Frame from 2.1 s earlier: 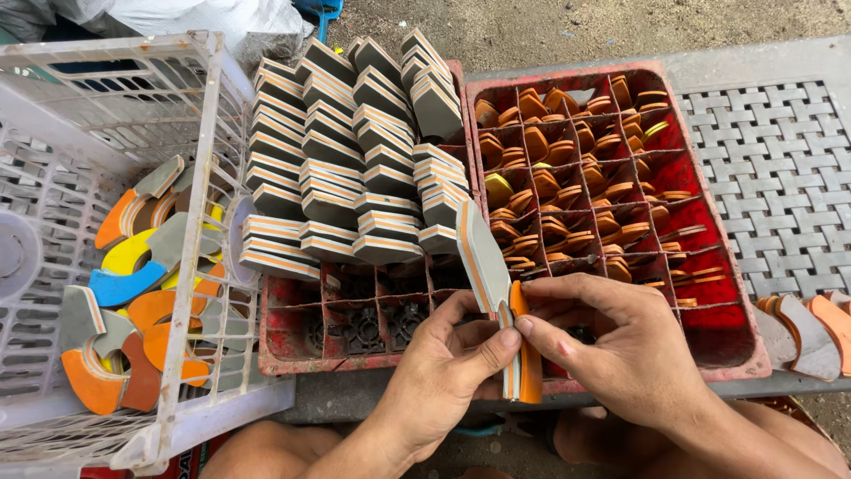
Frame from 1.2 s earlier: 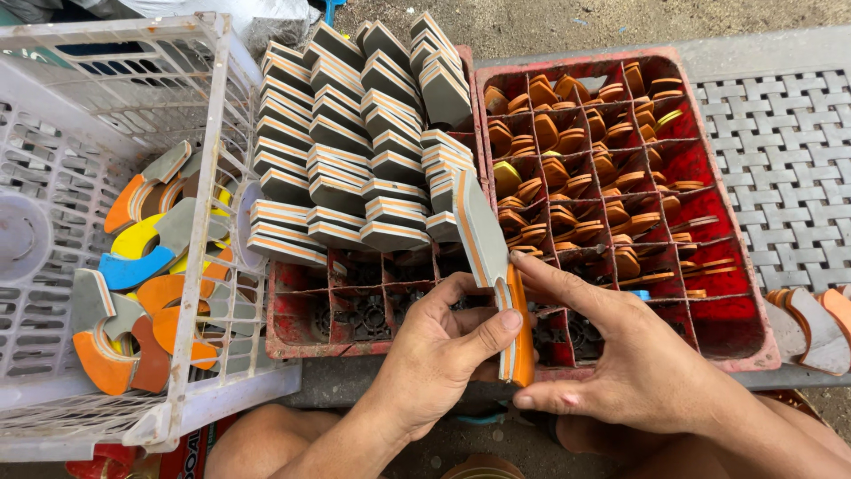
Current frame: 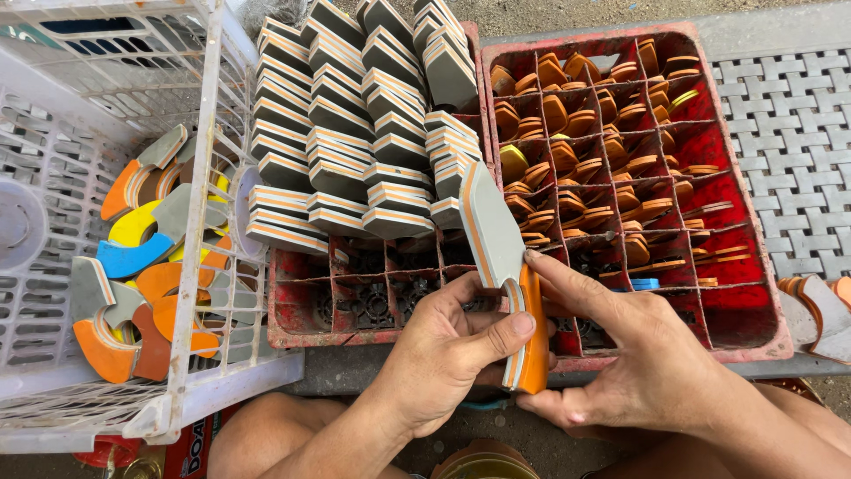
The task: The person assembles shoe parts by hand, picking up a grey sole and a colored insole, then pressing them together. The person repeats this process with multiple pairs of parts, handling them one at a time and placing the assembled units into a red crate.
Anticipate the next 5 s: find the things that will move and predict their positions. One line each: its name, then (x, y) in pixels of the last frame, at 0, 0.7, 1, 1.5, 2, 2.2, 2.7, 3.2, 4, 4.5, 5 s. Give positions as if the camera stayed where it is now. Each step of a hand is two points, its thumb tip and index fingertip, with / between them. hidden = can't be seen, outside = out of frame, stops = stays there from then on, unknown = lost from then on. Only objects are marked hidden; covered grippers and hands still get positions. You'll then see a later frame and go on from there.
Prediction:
grey layered sole piece: (497, 253) (501, 262) (546, 220) (577, 227) (556, 234) (559, 235) (566, 224) (576, 225) (537, 278) (570, 292) (538, 264)
orange curved insole piece: (533, 333) (531, 336) (549, 310) (550, 317) (541, 323) (543, 324) (547, 295) (553, 307) (566, 355) (575, 386) (556, 342)
left hand: (524, 319)/(527, 281) (524, 330)/(536, 295) (527, 334)/(526, 308) (554, 410)/(535, 296) (558, 391)/(536, 318) (556, 387)/(533, 323) (529, 334)/(488, 299) (551, 373)/(506, 346) (530, 336)/(533, 320) (568, 356)/(564, 340) (550, 322)/(556, 315)
right hand: (534, 403)/(534, 250) (562, 339)/(554, 235) (573, 286)/(569, 229) (594, 288)/(581, 254) (577, 298)/(579, 263) (581, 301)/(575, 265) (567, 275)/(566, 236) (578, 281)/(568, 233) (525, 306)/(508, 273) (658, 214)/(548, 250) (669, 214)/(546, 197)

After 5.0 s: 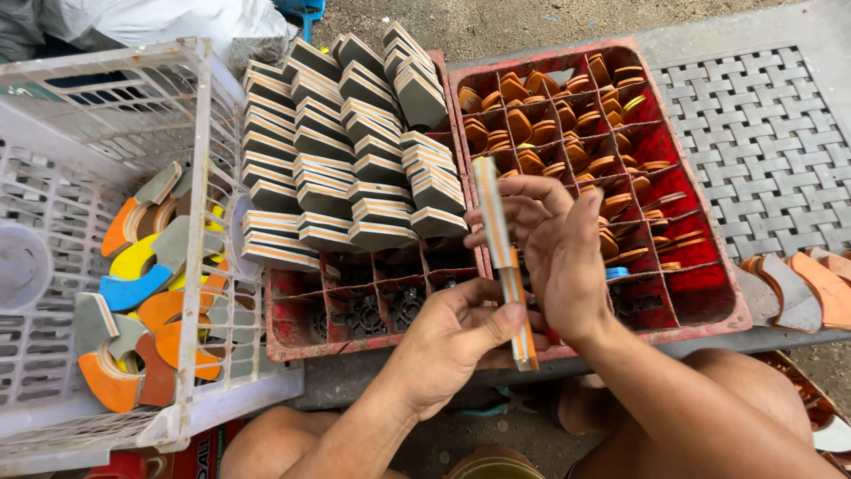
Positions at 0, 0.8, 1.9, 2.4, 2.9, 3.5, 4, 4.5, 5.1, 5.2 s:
grey layered sole piece: (503, 255) (556, 224) (650, 214) (674, 188) (565, 201) (551, 202) (544, 197) (540, 204) (577, 188) (582, 191)
orange curved insole piece: (525, 326) (573, 270) (666, 227) hidden hidden hidden hidden hidden hidden hidden
orange curved insole piece: hidden hidden (654, 251) (612, 231) (510, 258) (502, 258) (506, 256) (503, 260) (527, 280) (535, 287)
left hand: (517, 308)/(525, 302) (570, 325)/(562, 276) (666, 188)/(627, 202) (604, 254)/(582, 236) (525, 293)/(506, 269) (515, 294)/(502, 268) (514, 290)/(503, 264) (513, 285)/(498, 266) (494, 284)/(506, 284) (515, 296)/(544, 301)
right hand: (600, 196)/(502, 192) (566, 257)/(544, 221) (662, 230)/(662, 186) (606, 238)/(595, 212) (529, 254)/(510, 234) (514, 254)/(501, 232) (512, 247)/(503, 226) (506, 249)/(499, 231) (542, 246)/(518, 229) (544, 251)/(517, 229)

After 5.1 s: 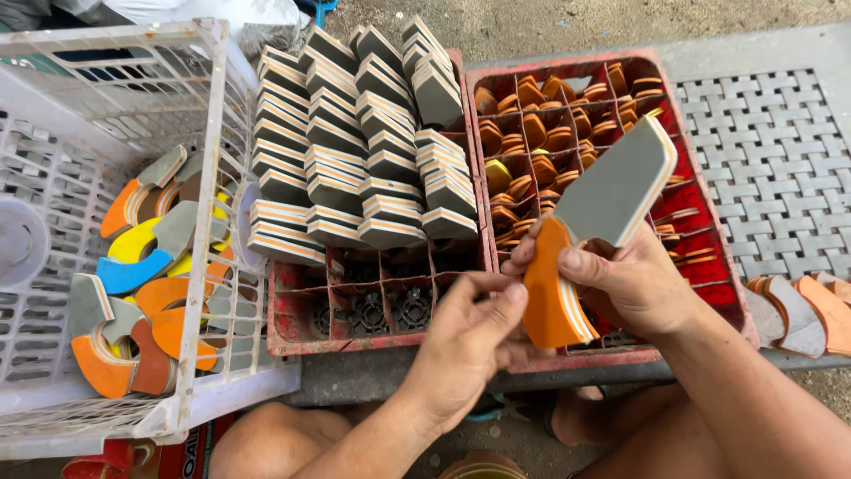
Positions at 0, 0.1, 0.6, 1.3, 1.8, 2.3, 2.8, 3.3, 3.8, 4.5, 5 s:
grey layered sole piece: (605, 200) (610, 203) (579, 190) (533, 236) (563, 346) (547, 353) (521, 224) (555, 289) (528, 329) (526, 284) (49, 330)
orange curved insole piece: hidden hidden hidden (529, 280) (578, 374) (559, 384) (537, 273) (532, 364) (537, 388) (514, 359) hidden
orange curved insole piece: (547, 290) (556, 298) (537, 268) (506, 271) (539, 338) (531, 350) (521, 343) (512, 336) (517, 380) (489, 328) (11, 402)
left hand: (513, 292)/(523, 292) (534, 305)/(562, 312) (540, 300)/(534, 296) (555, 290)/(542, 313) (666, 422)/(605, 361) (490, 288)/(565, 366) (545, 319)/(515, 305) (484, 264)/(547, 327) (512, 287)/(548, 320) (456, 273)/(519, 311) (147, 315)/(125, 298)
right hand: (566, 256)/(540, 237) (569, 262)/(538, 237) (557, 234)/(535, 230) (603, 198)/(618, 171) (589, 299)/(587, 305) (574, 325)/(563, 312) (533, 281)/(536, 267) (585, 263)/(525, 291) (570, 281)/(518, 315) (584, 256)/(514, 262) (738, 171)/(740, 191)

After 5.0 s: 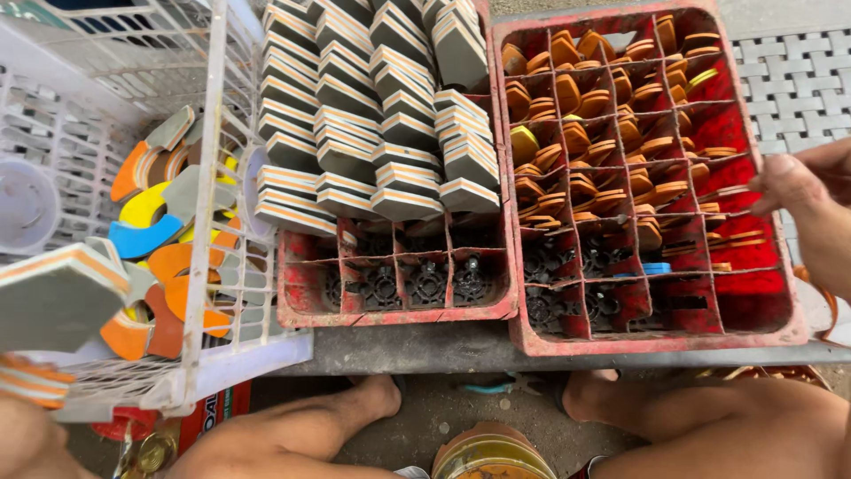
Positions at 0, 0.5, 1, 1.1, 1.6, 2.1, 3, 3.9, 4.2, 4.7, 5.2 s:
grey layered sole piece: (56, 306) (164, 246) (240, 294) (240, 294) hidden hidden hidden hidden hidden hidden hidden
orange curved insole piece: (29, 373) (123, 313) (243, 332) stops
grey layered sole piece: (294, 222) (294, 222) (294, 222) (294, 222) (294, 222) (284, 238) (280, 239) (489, 228) (507, 260) (542, 289) (527, 286)
left hand: (152, 295)/(131, 277) (224, 240)/(205, 227) (347, 263)/(312, 231) (353, 257)/(309, 240) (315, 235)/(267, 261) (317, 235)/(279, 245) (267, 261)/(217, 241) (500, 270)/(496, 253) (517, 286)/(509, 246) (509, 297)/(509, 275) (505, 317)/(480, 294)
right hand: (779, 159)/(779, 181) (696, 227)/(704, 223) (658, 230)/(667, 221) (656, 236)/(664, 227) (644, 253)/(660, 246) (638, 260)/(654, 254) (618, 273)/(622, 252) (664, 222)/(670, 210) (662, 254)/(662, 244) (642, 253)/(646, 246) (638, 256)/(644, 249)

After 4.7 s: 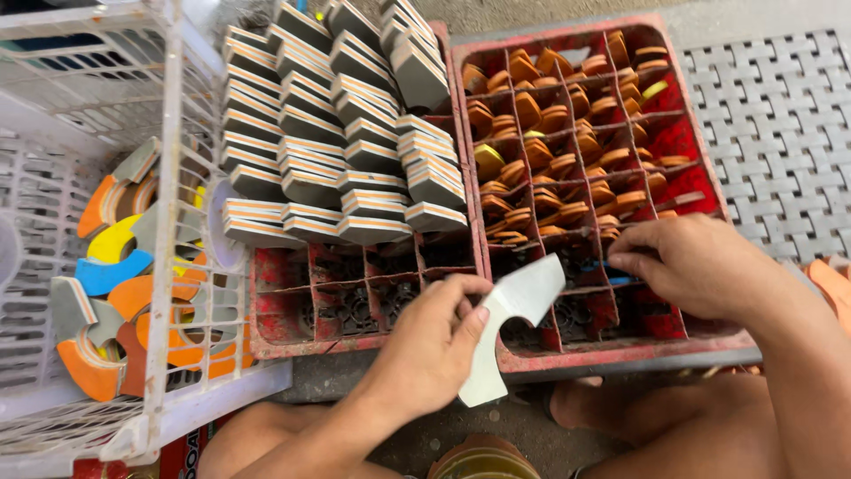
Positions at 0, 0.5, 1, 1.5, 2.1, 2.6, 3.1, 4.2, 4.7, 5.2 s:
grey layered sole piece: (512, 309) (498, 305) (488, 281) (470, 278) (480, 278) (488, 275) (510, 262) (486, 259) (509, 283) (490, 257)
blue curved insole piece: (619, 279) (616, 276) (641, 253) (529, 325) (519, 329) (522, 329) (526, 311) (509, 317) (521, 330) (521, 327)
left hand: (485, 313)/(485, 290) (483, 333)/(458, 310) (499, 305)/(510, 284) (496, 308)/(502, 287) (495, 313)/(503, 273) (501, 318)/(502, 272) (516, 346)/(509, 261) (508, 337)/(493, 244) (519, 358)/(493, 240) (508, 351)/(506, 265)
right hand: (617, 260)/(621, 252) (613, 263)/(619, 255) (645, 196)/(641, 184) (521, 318)/(514, 263) (518, 312)/(508, 264) (518, 305)/(508, 264) (526, 293)/(524, 251) (516, 402)/(499, 246) (520, 317)/(508, 286) (532, 309)/(517, 287)

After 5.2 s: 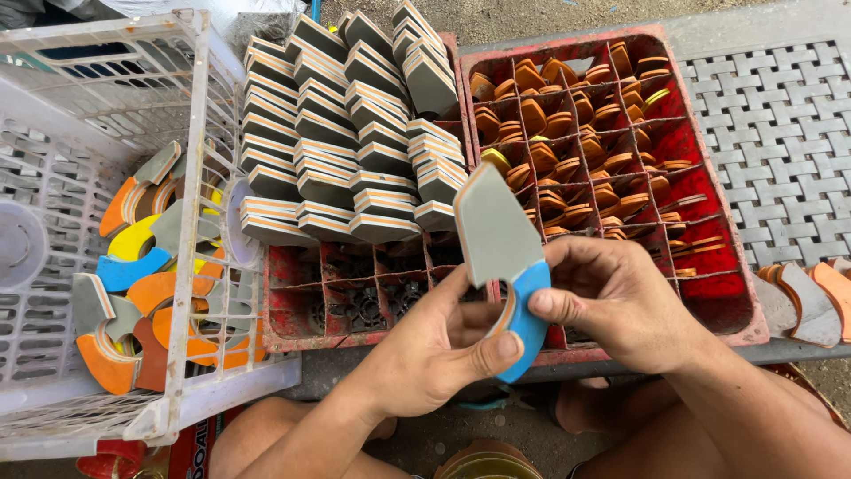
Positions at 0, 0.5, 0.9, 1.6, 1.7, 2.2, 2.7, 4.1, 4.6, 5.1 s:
grey layered sole piece: (499, 246) (517, 239) (544, 223) (584, 198) (564, 203) (581, 235) (633, 240) outside (639, 247) (609, 247)
blue curved insole piece: (528, 319) (532, 326) (529, 312) (521, 263) (500, 253) (506, 266) (594, 339) (819, 302) (638, 300) (562, 347)
blue curved insole piece: hidden hidden hidden hidden hidden hidden hidden hidden (617, 288) (528, 287)
left hand: (516, 338)/(513, 259) (526, 350)/(528, 343) (552, 375)/(535, 312) (543, 321)/(494, 253) (515, 291)/(497, 268) (525, 314)/(520, 296) (542, 303)/(563, 315) (657, 273)/(641, 254) (629, 205)/(591, 225) (553, 337)/(510, 272)
right hand: (539, 301)/(524, 281) (552, 289)/(539, 265) (561, 279)/(577, 268) (550, 271)/(562, 269) (540, 276)/(553, 261) (526, 266)/(506, 263) (590, 289)/(566, 231) (829, 250)/(801, 206) (634, 259)/(639, 209) (548, 285)/(545, 245)

